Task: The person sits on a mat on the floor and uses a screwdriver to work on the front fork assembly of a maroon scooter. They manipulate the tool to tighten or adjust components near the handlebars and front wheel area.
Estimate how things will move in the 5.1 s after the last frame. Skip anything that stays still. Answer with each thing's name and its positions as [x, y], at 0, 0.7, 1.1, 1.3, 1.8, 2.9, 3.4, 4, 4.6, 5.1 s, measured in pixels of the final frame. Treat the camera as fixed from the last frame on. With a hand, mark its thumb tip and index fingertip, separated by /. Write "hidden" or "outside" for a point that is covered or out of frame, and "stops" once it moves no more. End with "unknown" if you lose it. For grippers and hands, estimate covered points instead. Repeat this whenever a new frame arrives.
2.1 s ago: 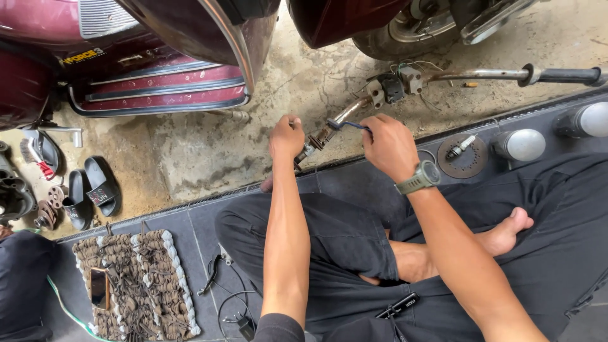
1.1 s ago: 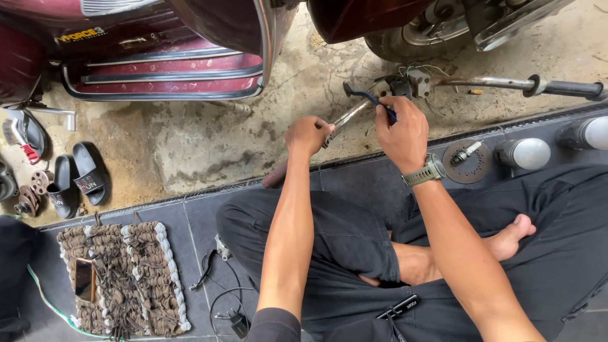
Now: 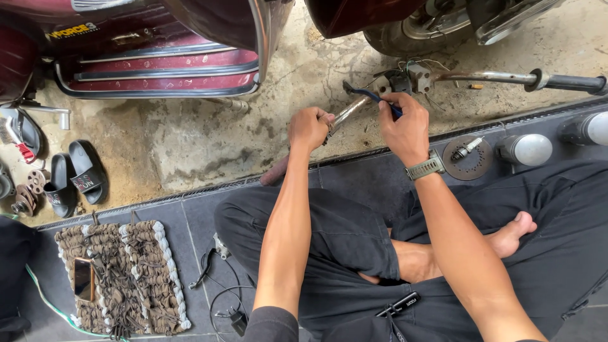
small blue-handled wire brush: [372, 96] [375, 98] [368, 103] [366, 103] [366, 103] [341, 132] [347, 131] [357, 123] [356, 123] [343, 136]
left hand: [331, 116]/[331, 124] [323, 104]/[324, 112] [303, 105]/[299, 101] [309, 113]/[310, 117] [318, 124]/[318, 132] [318, 137]/[304, 129] [324, 137]/[308, 129] [324, 141]/[308, 131] [330, 141]/[304, 121] [334, 137]/[308, 121]
right hand: [387, 102]/[385, 99] [389, 102]/[387, 100] [380, 109]/[377, 104] [379, 110]/[377, 104] [377, 108]/[375, 102] [359, 141]/[349, 131] [365, 144]/[356, 129] [372, 139]/[365, 122] [372, 140]/[364, 123] [361, 148]/[352, 136]

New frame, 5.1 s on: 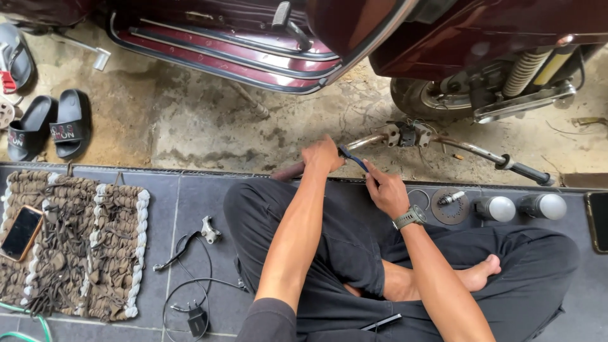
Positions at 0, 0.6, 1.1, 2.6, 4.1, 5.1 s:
left hand: [345, 160]/[325, 140] [343, 158]/[326, 139] [336, 161]/[326, 140] [329, 150]/[326, 150] stops

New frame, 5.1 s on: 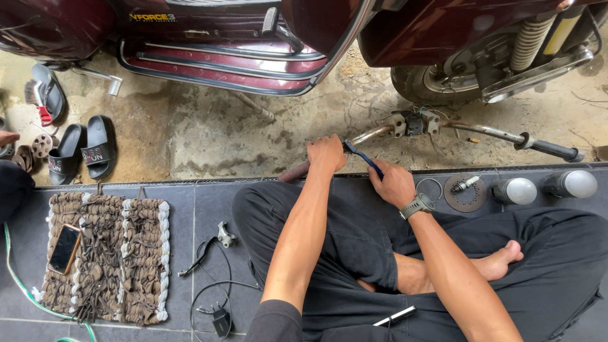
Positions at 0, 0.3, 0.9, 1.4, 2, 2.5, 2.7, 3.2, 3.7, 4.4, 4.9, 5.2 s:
small blue-handled wire brush: [366, 158] [365, 158] [365, 156] [365, 156] [380, 146] [380, 147] [379, 146] [379, 147] [378, 146] [377, 145] [376, 143] [388, 140]
left hand: [335, 145]/[334, 148] [339, 146]/[334, 147] [351, 154]/[338, 145] [350, 155]/[336, 144] [348, 157]/[337, 146] [350, 155]/[338, 145] [350, 155]/[337, 145] [350, 154]/[338, 146] [351, 152]/[339, 146] [347, 150]/[341, 149] [352, 146]/[342, 138] [354, 146]/[346, 140]
right hand: [369, 168]/[372, 160] [369, 169]/[371, 158] [370, 168]/[371, 156] [374, 165]/[368, 155] [388, 155]/[383, 146] [388, 156]/[384, 146] [388, 156]/[384, 146] [388, 157]/[384, 147] [386, 158]/[383, 148] [386, 156]/[384, 148] [386, 154]/[382, 143] [396, 150]/[393, 144]

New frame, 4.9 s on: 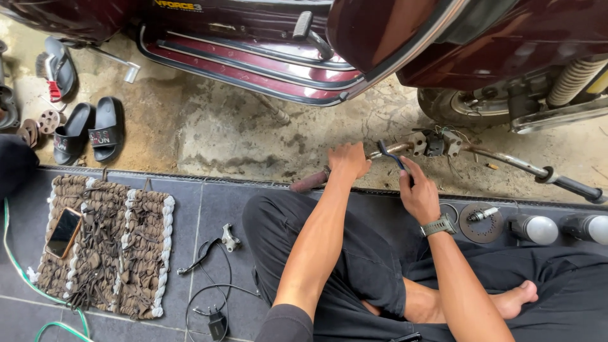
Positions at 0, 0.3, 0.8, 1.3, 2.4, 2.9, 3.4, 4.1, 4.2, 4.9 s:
small blue-handled wire brush: [396, 160] [407, 157] [420, 158] [413, 157] [418, 154] [417, 155] [411, 155] [408, 157] [420, 154] [418, 153]
right hand: [405, 173]/[402, 161] [415, 169]/[412, 161] [427, 168]/[426, 161] [420, 168]/[417, 160] [423, 165]/[423, 157] [422, 165]/[420, 158] [417, 166]/[414, 159] [416, 167]/[411, 160] [427, 165]/[427, 159] [425, 163]/[424, 158]

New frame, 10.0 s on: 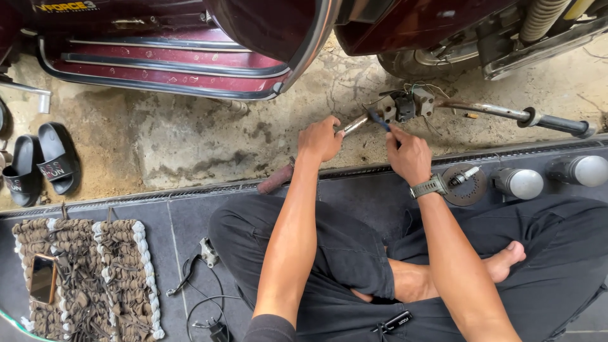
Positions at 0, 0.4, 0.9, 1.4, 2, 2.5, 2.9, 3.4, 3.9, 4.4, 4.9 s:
small blue-handled wire brush: [385, 124] [389, 122] [376, 130] [385, 125] [374, 130] [373, 131] [381, 129] [381, 126] [378, 128] [381, 130] [375, 130]
right hand: [392, 134]/[390, 128] [396, 133]/[396, 126] [387, 139]/[383, 133] [392, 134]/[391, 128] [385, 139]/[381, 136] [380, 141]/[378, 134] [390, 136]/[389, 132] [396, 138]/[388, 124] [393, 140]/[384, 128] [394, 136]/[385, 126] [390, 135]/[381, 130]

